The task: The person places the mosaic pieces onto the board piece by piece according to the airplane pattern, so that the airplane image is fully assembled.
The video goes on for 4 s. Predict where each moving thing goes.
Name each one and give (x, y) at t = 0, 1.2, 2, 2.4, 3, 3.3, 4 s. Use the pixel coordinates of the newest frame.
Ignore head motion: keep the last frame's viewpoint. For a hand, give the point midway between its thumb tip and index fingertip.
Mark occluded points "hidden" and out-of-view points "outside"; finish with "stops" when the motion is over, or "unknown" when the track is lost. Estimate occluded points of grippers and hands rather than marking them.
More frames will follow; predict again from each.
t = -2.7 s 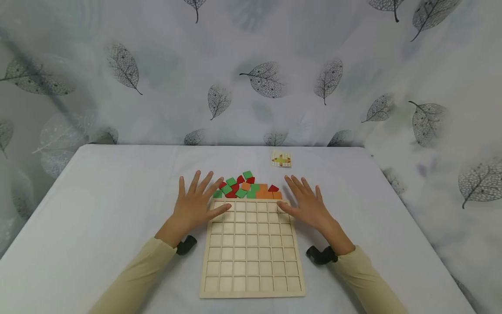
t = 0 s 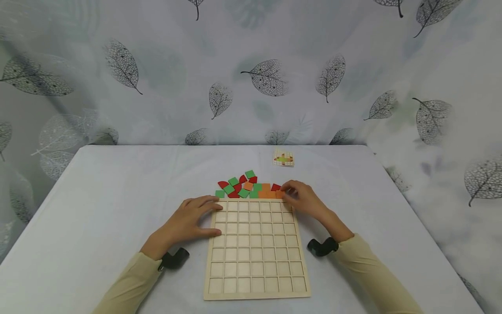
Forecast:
orange square tile: (279, 194) (282, 194) (285, 200) (285, 204) (288, 210) (289, 213) (290, 222)
right hand: (284, 194) (288, 189) (291, 195) (291, 199) (294, 205) (294, 208) (295, 216)

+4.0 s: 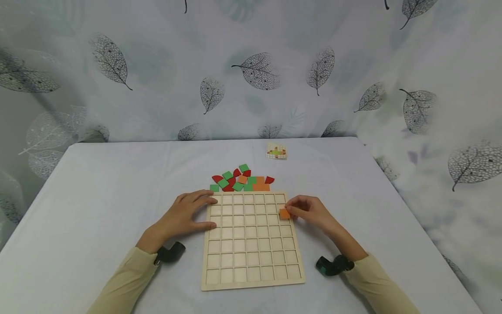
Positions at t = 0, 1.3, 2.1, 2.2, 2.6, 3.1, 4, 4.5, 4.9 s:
orange square tile: (284, 214) (286, 229) stops
right hand: (288, 207) (289, 224) (288, 227) (287, 227) (285, 220) (282, 202) (273, 188) (273, 185) (271, 182)

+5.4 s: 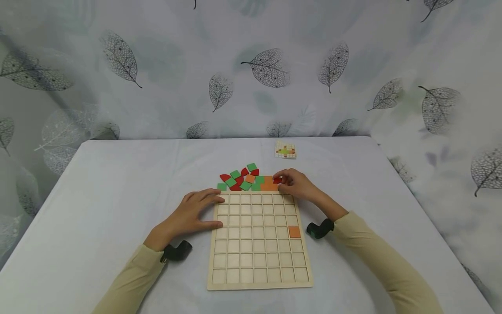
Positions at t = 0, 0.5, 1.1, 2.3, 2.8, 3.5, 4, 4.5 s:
red quarter-circle tile: (278, 180) (281, 180) (282, 180) (286, 183) (287, 186) (291, 193) (292, 199) (293, 204)
right hand: (278, 183) (283, 184) (284, 182) (285, 184) (286, 188) (292, 193) (293, 200) (293, 206)

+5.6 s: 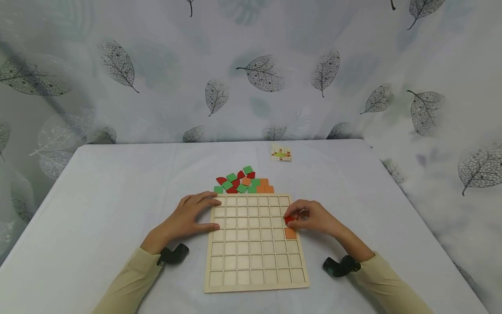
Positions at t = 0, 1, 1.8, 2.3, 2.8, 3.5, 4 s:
right hand: (288, 221) (287, 222) (281, 212) (277, 204) (278, 193) (274, 191) (276, 187)

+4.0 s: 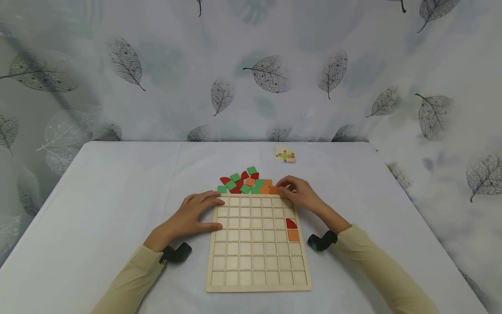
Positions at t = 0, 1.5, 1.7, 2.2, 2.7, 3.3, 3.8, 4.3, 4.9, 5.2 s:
orange square tile: (273, 190) (279, 193) (279, 196) (279, 202) (280, 207) (283, 214) (282, 220) (280, 228) (282, 234) (282, 235)
right hand: (280, 188) (285, 190) (285, 192) (286, 198) (286, 203) (288, 210) (287, 215) (286, 223) (284, 231) (283, 232)

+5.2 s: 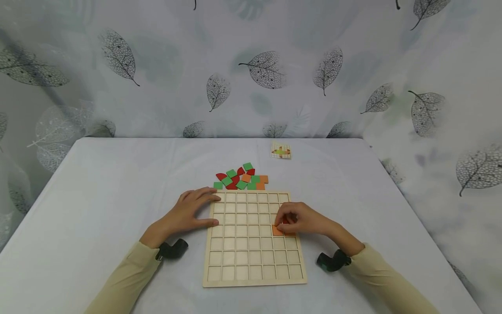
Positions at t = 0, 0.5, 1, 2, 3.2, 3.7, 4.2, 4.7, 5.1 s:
right hand: (279, 228) (278, 222) (275, 211) (269, 196) (268, 182) (269, 183) stops

